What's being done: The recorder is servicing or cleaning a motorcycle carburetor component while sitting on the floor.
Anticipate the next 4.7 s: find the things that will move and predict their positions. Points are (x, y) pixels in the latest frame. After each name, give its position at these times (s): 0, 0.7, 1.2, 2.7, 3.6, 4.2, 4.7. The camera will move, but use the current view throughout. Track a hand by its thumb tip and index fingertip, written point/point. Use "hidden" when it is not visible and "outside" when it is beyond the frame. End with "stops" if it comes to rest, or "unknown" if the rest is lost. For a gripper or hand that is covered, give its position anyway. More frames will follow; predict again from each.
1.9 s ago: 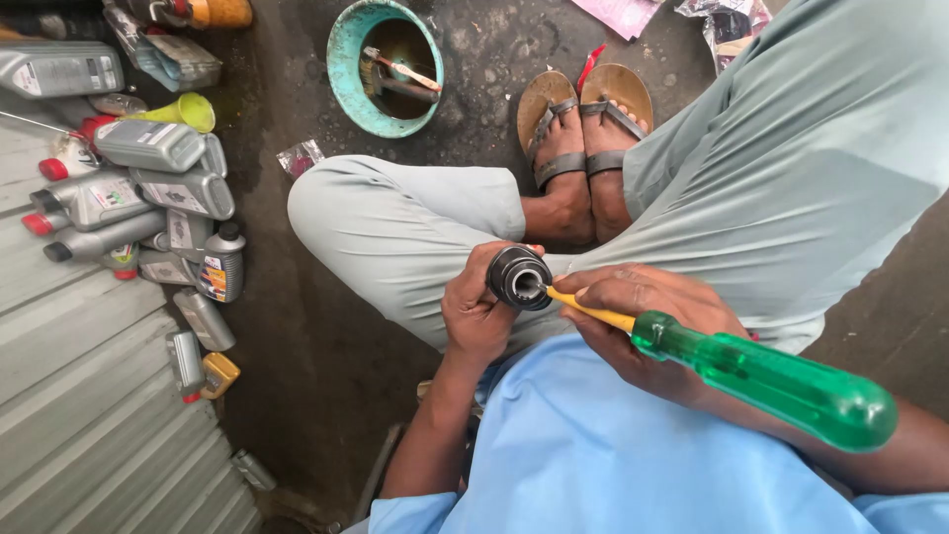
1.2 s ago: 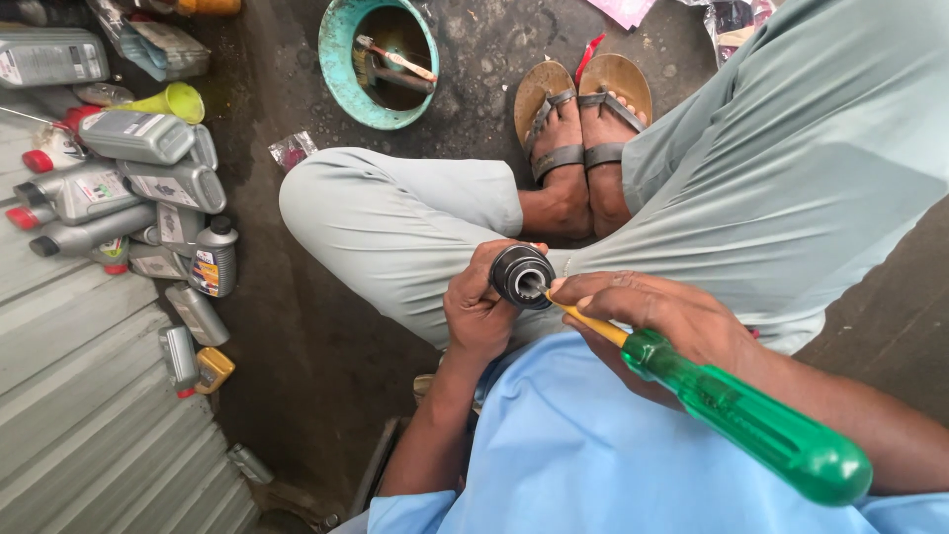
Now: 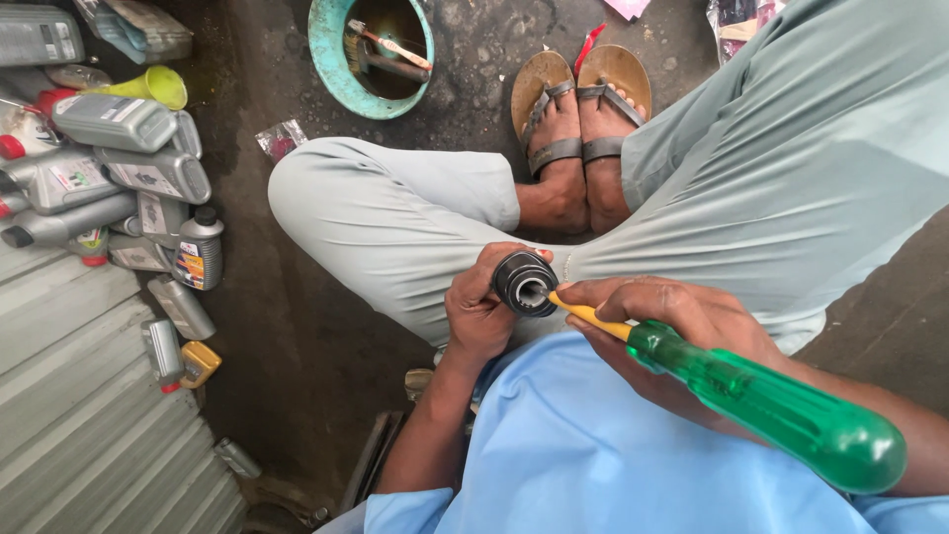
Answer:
green-handled screwdriver with yellow shaft: (694, 365) (690, 379) (691, 374) (689, 400) (670, 361) (670, 378) (665, 365)
left hand: (542, 290)/(537, 267) (541, 289)/(534, 268) (544, 288)/(536, 266) (541, 287)/(530, 271) (544, 287)/(532, 271) (531, 277)/(523, 257) (530, 275)/(524, 250)
right hand: (580, 338)/(615, 305) (560, 324)/(603, 306) (562, 325)/(596, 304) (577, 345)/(589, 325) (564, 326)/(589, 307) (553, 334)/(574, 302) (563, 334)/(572, 306)

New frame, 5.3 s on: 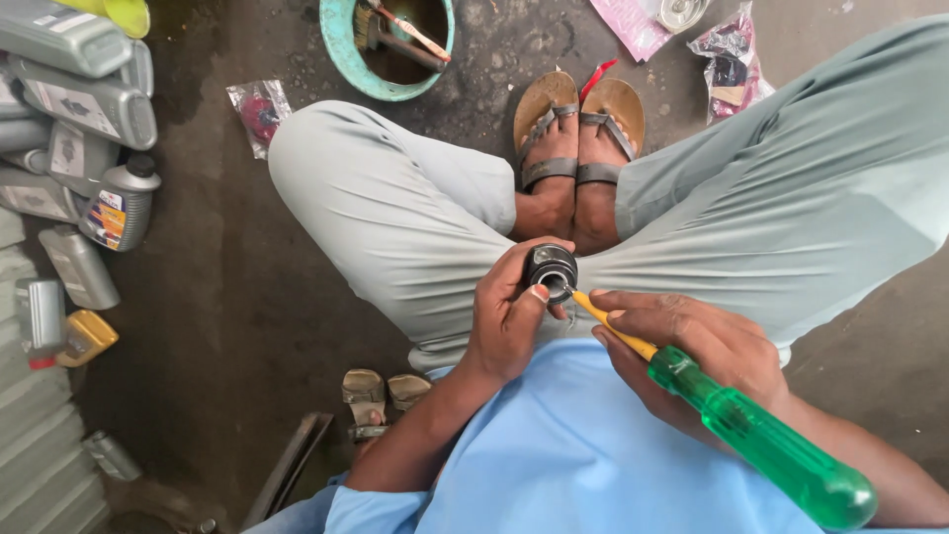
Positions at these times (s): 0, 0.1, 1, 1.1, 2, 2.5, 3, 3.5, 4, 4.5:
black round carburetor diaphragm slide: (550, 274) (554, 274) (561, 269) (561, 266) (562, 182) (614, 158) (764, 169) (746, 184) (747, 195) (752, 205)
green-handled screwdriver with yellow shaft: (704, 395) (704, 398) (676, 398) (670, 388) (687, 199) (767, 211) outside outside outside outside
left hand: (543, 285)/(567, 247) (547, 282)/(566, 249) (545, 268)/(572, 250) (542, 263)/(571, 249) (559, 192)/(583, 185) (616, 176)/(629, 167) (750, 166)/(774, 155) (734, 189)/(759, 164) (739, 199)/(766, 175) (736, 215)/(764, 192)
right hand: (604, 337)/(618, 317) (605, 338)/(618, 319) (597, 337)/(611, 315) (595, 341)/(602, 313) (630, 221)/(637, 196) (692, 213)/(695, 199) (898, 233)/outside (840, 258)/(918, 240) (804, 273)/(871, 250) (817, 298)/(872, 290)

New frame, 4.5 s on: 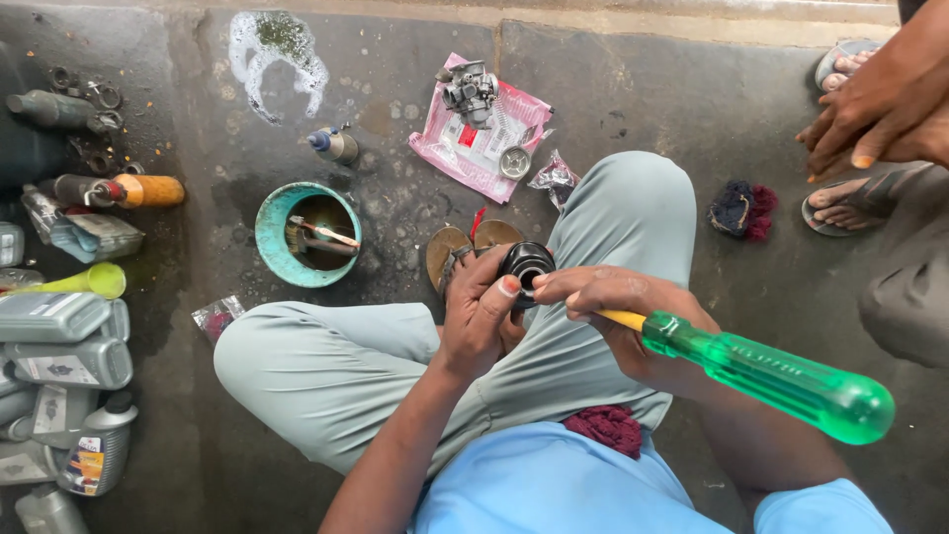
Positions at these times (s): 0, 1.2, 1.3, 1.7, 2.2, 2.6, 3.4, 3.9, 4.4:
green-handled screwdriver with yellow shaft: (700, 347) (665, 357) (684, 368) (719, 360) (710, 396) (691, 376) (696, 333) (697, 354) (674, 388)
right hand: (576, 317)/(571, 302) (559, 312)/(565, 296) (568, 314)/(572, 298) (593, 327)/(595, 306) (587, 329)/(602, 313) (573, 323)/(584, 303) (567, 307)/(592, 287) (575, 311)/(589, 290) (560, 322)/(585, 308)

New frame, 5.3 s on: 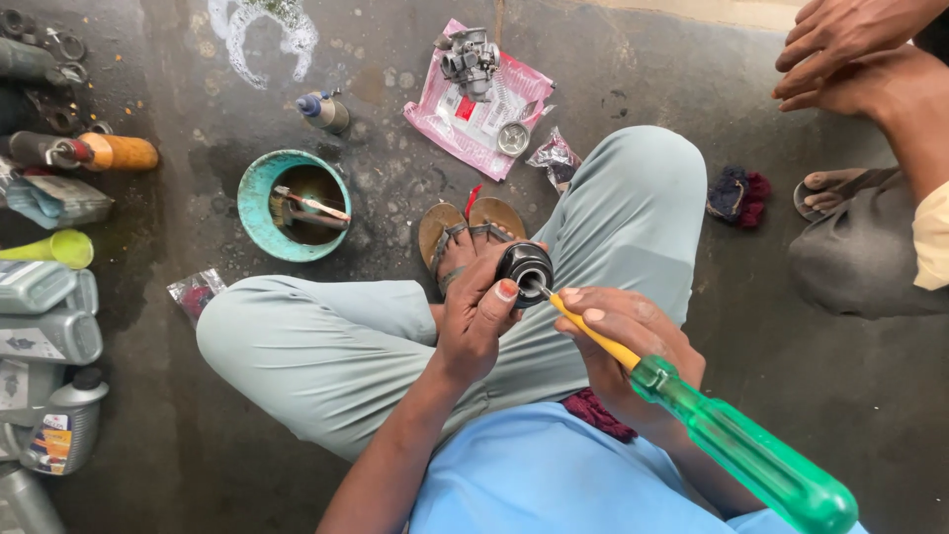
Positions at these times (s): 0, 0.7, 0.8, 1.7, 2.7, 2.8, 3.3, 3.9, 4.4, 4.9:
black round carburetor diaphragm slide: (525, 273) (526, 278) (526, 277) (523, 293) (528, 300) (529, 300) (526, 293) (530, 295) (527, 296) (519, 294)
green-handled screwdriver with yellow shaft: (687, 403) (691, 402) (691, 398) (774, 439) (726, 412) (731, 395) (717, 394) (704, 425) (676, 442) (700, 366)
left hand: (508, 279)/(534, 249) (510, 281)/(534, 251) (508, 281)/(535, 250) (498, 295)/(540, 269) (512, 309)/(537, 275) (514, 309)/(538, 278) (511, 303)/(537, 270) (516, 304)/(536, 273) (514, 307)/(536, 271) (505, 302)/(529, 270)
right hand: (563, 323)/(590, 309) (567, 320)/(592, 302) (567, 320)/(591, 301) (638, 371)/(680, 350) (583, 339)/(602, 322) (586, 334)/(606, 313) (576, 328)/(604, 307) (570, 339)/(600, 328) (559, 343)/(582, 331) (563, 328)/(592, 302)

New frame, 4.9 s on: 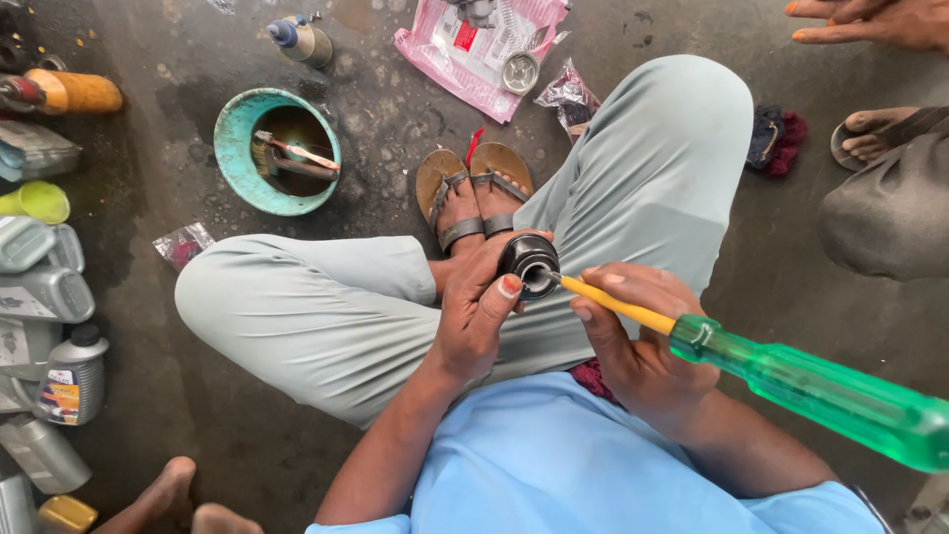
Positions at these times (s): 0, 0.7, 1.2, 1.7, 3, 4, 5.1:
black round carburetor diaphragm slide: (529, 266) (529, 266) (528, 267) (522, 294) (555, 308) (528, 310) (490, 310)
green-handled screwdriver with yellow shaft: (735, 355) (752, 348) (765, 364) (792, 314) (542, 350) stops
left hand: (514, 275)/(540, 238) (519, 279)/(537, 238) (515, 278)/(535, 239) (493, 293)/(536, 275) (574, 362)/(601, 341) (526, 324)/(508, 285) (458, 311)/(492, 293)
right hand: (579, 306)/(615, 281) (575, 292)/(610, 278) (583, 301)/(623, 291) (663, 356)/(670, 308) (557, 258)/(523, 276) (577, 269)/(527, 274) (547, 349)/(537, 333)

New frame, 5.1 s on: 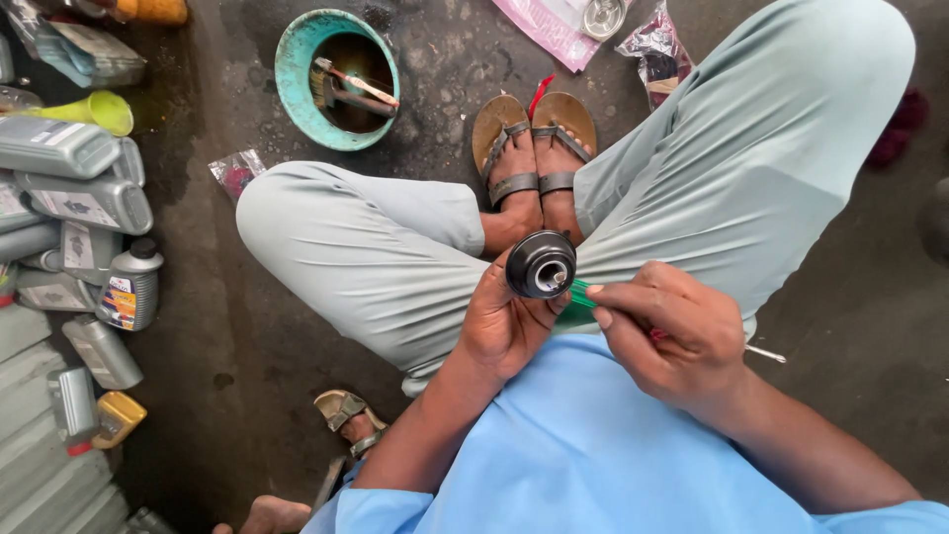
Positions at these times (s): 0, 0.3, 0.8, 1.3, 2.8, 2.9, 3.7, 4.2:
left hand: (508, 261)/(546, 246) (513, 264)/(546, 241) (505, 265)/(526, 238) (511, 265)/(508, 234) (518, 271)/(519, 248) stops
right hand: (602, 309)/(594, 290) (599, 293)/(599, 264) (639, 274)/(618, 254) (634, 276)/(618, 255) (585, 291)/(593, 277) (584, 293)/(592, 280) (573, 304)/(594, 280) (580, 281)/(594, 267)

